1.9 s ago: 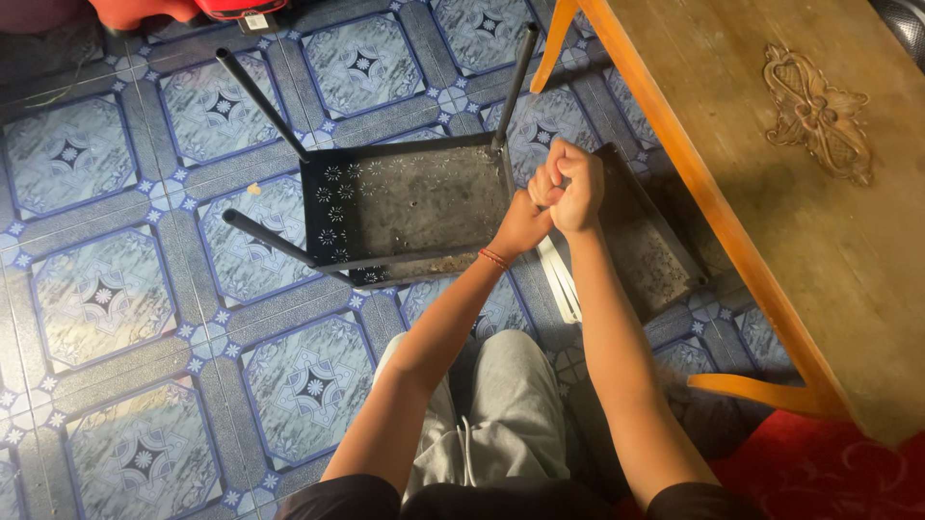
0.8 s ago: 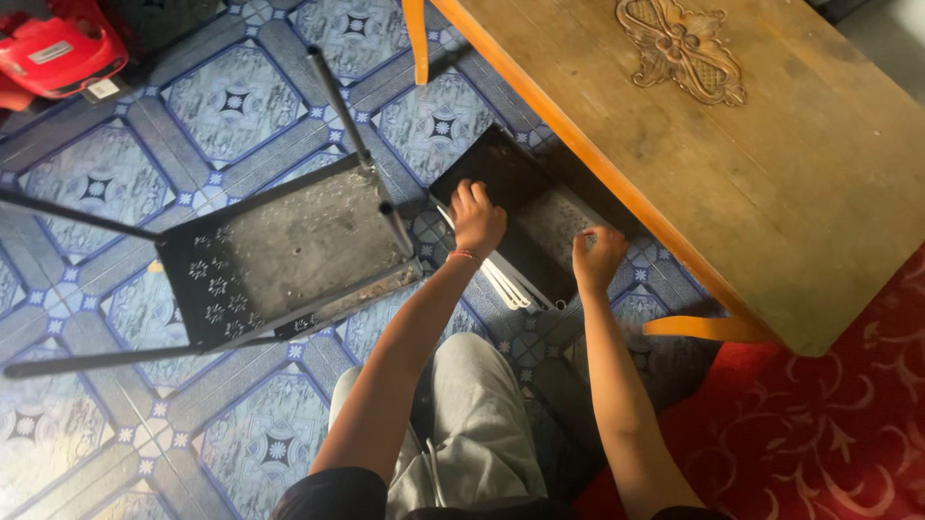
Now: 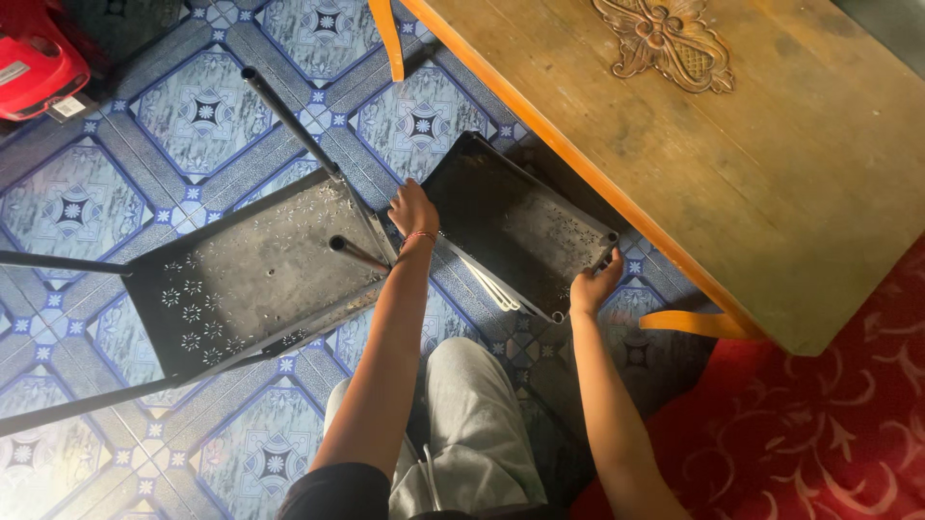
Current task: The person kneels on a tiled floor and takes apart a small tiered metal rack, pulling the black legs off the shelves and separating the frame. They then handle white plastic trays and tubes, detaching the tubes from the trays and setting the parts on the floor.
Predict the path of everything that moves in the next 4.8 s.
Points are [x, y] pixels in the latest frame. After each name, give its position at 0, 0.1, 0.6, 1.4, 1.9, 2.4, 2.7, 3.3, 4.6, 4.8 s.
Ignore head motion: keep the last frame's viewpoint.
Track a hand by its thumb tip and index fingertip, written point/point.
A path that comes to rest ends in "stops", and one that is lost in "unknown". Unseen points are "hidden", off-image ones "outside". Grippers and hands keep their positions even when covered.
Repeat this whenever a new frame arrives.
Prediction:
black perforated shelf tray: [517, 224] [521, 226] [539, 216] [254, 166] [82, 281] [96, 279] [10, 394] [14, 400] [22, 372] [25, 368]
left hand: [418, 195]/[413, 183] [417, 193]/[413, 179] [429, 160]/[425, 142] outside outside outside outside/[48, 446] [11, 441]/[75, 413] [34, 414]/[84, 389] outside
right hand: [591, 264]/[617, 244] [592, 267]/[620, 246] [621, 271]/[653, 257] [472, 113]/[472, 33] [250, 123]/[201, 59] [254, 120]/[217, 51] outside outside outside outside

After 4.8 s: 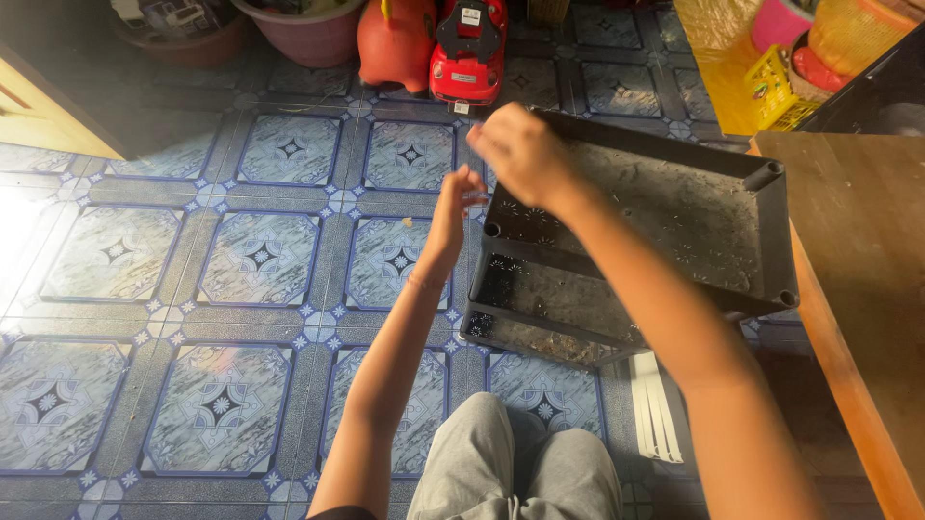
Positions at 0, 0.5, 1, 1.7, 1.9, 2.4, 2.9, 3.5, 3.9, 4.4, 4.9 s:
black perforated shelf tray: [650, 209] [615, 228] [596, 260] [590, 268] [589, 265] [587, 272] [575, 278] [583, 270] [589, 266] [578, 267] [586, 267]
left hand: [460, 175]/[478, 184] [493, 128]/[513, 143] [485, 154]/[498, 163] [482, 166]/[483, 186] [483, 167]/[489, 182] [480, 170]/[492, 176] [523, 163]/[502, 154] [777, 246]/[753, 239] [764, 239]/[744, 237] [724, 250]/[707, 234] [717, 254]/[695, 239]
right hand: [475, 140]/[480, 145] [530, 136]/[536, 136] [521, 163]/[516, 157] [476, 133]/[500, 160] [477, 136]/[502, 158] [487, 140]/[501, 164] [589, 157]/[597, 174] [739, 250]/[717, 249] [745, 246]/[716, 240] [711, 188]/[698, 230] [712, 194]/[710, 236]

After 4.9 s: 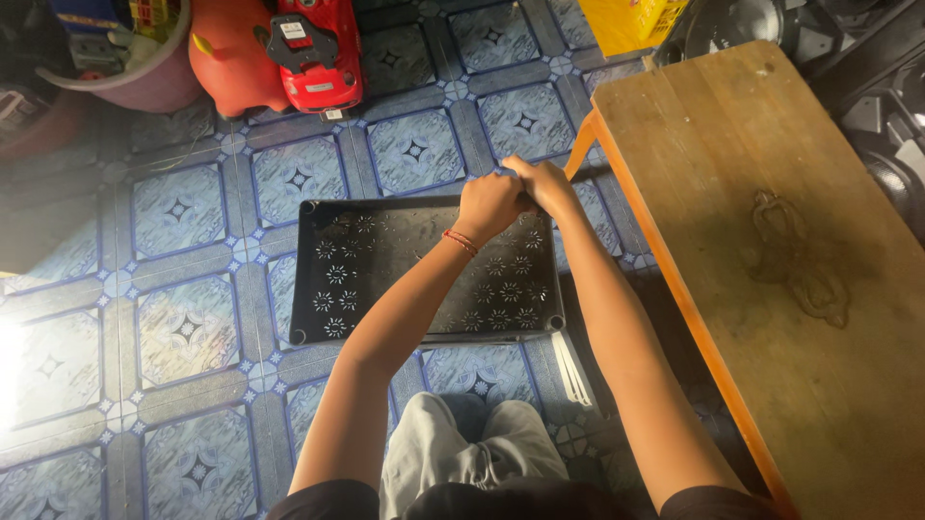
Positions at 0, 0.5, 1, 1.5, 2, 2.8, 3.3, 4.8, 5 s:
black perforated shelf tray: [426, 270] [419, 273] [401, 258] [383, 239] [388, 234] [383, 231] [419, 199] stops
black tube leg: hidden hidden hidden hidden hidden hidden hidden [597, 296] [623, 274]
left hand: [535, 211]/[514, 203] [534, 212]/[519, 198] [543, 271]/[535, 246] [523, 309]/[512, 292] [521, 311]/[509, 293] [544, 323]/[525, 287] [616, 326]/[618, 320] [612, 325]/[600, 315] [613, 316]/[609, 302]
right hand: [507, 160]/[526, 196] [517, 158]/[521, 186] [567, 223]/[558, 218] [529, 205]/[521, 216] [512, 223]/[534, 216] [540, 200]/[553, 201] [640, 320]/[640, 319] [605, 317]/[613, 314] [624, 294]/[631, 290]

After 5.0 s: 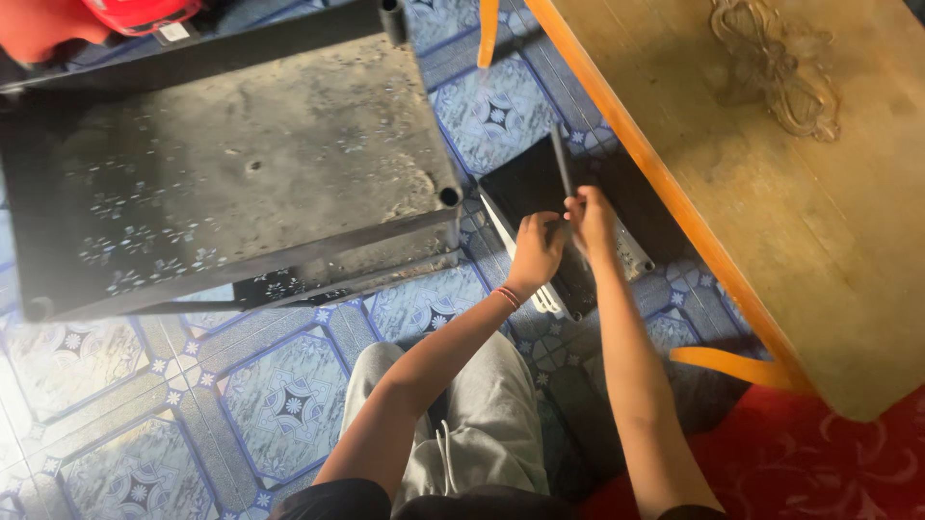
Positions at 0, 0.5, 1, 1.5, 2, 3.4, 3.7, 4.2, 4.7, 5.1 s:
black tube leg: [565, 176] [521, 87] outside outside outside outside outside stops
left hand: [560, 232]/[553, 216] [501, 282]/[480, 233] [146, 313]/[78, 280] [51, 335]/outside [86, 325]/[45, 305] outside/[44, 265] [3, 300]/outside [481, 297]/[469, 279] [586, 271]/[575, 247] [567, 233]/[553, 219]
right hand: [570, 201]/[577, 193] [507, 151]/[512, 131] outside outside outside outside outside [550, 10]/[541, 18] [568, 220]/[572, 214] [560, 223]/[566, 212]

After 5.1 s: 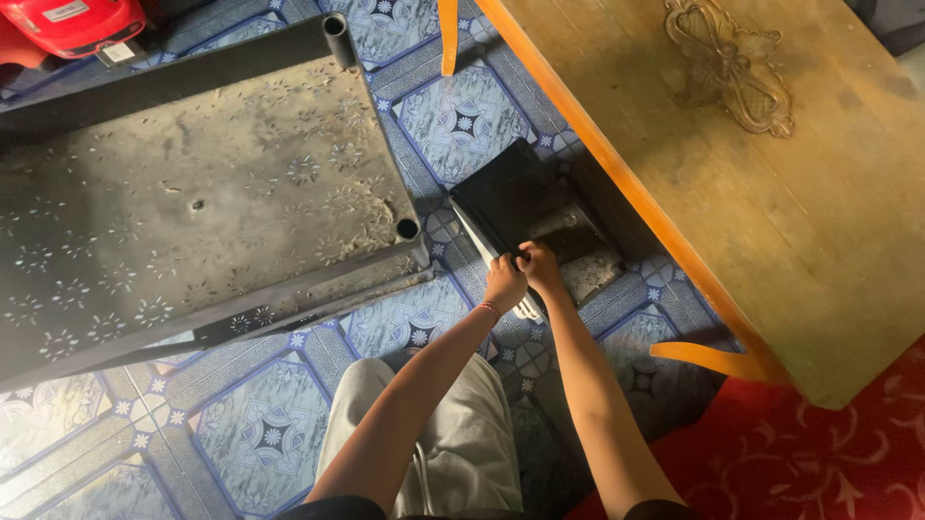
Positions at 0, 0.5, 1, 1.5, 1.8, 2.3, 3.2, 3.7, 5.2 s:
black tube leg: [499, 241] [501, 231] [489, 116] outside outside outside outside outside outside
left hand: [522, 262]/[507, 247] [517, 265]/[507, 247] [524, 378]/[535, 349] outside outside [90, 304]/[47, 285] [79, 301]/[69, 293] [72, 311]/[62, 305] [511, 404]/[517, 404]
right hand: [514, 253]/[519, 239] [513, 248]/[521, 239] [499, 156]/[500, 138] [25, 264]/outside outside outside outside outside [378, 99]/[377, 122]

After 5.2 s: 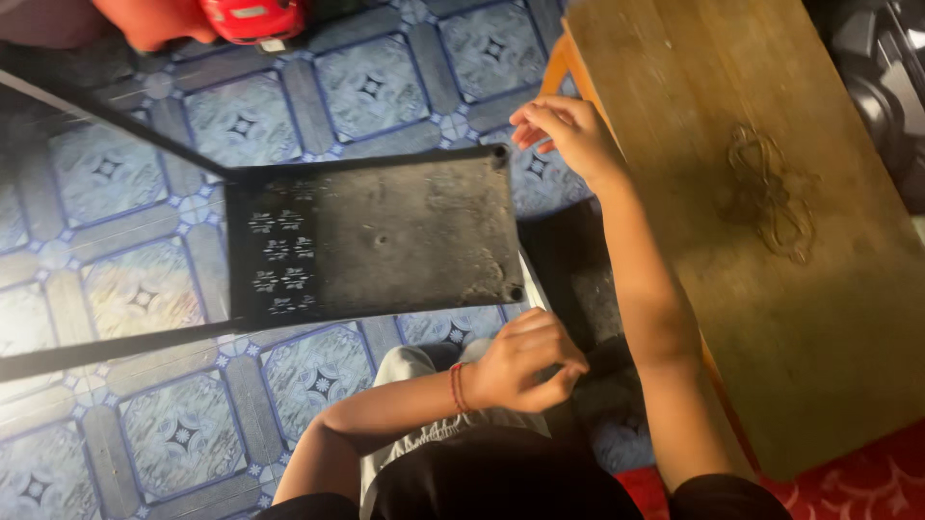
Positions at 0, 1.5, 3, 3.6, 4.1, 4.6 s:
black tube leg: hidden [571, 321] [481, 137] [568, 76] [565, 101] [575, 104]
black tube leg: hidden [573, 307] [457, 142] [478, 213] [482, 228] [479, 228]
left hand: [568, 370]/[574, 370] [554, 301]/[571, 278] [476, 156]/[483, 139] [486, 197]/[470, 189] [492, 197]/[458, 186] [565, 159]/[545, 110]
right hand: [531, 107]/[518, 124] [560, 289]/[561, 299] [483, 171]/[472, 157] [543, 106]/[538, 88] [541, 124]/[534, 115] [663, 68]/outside

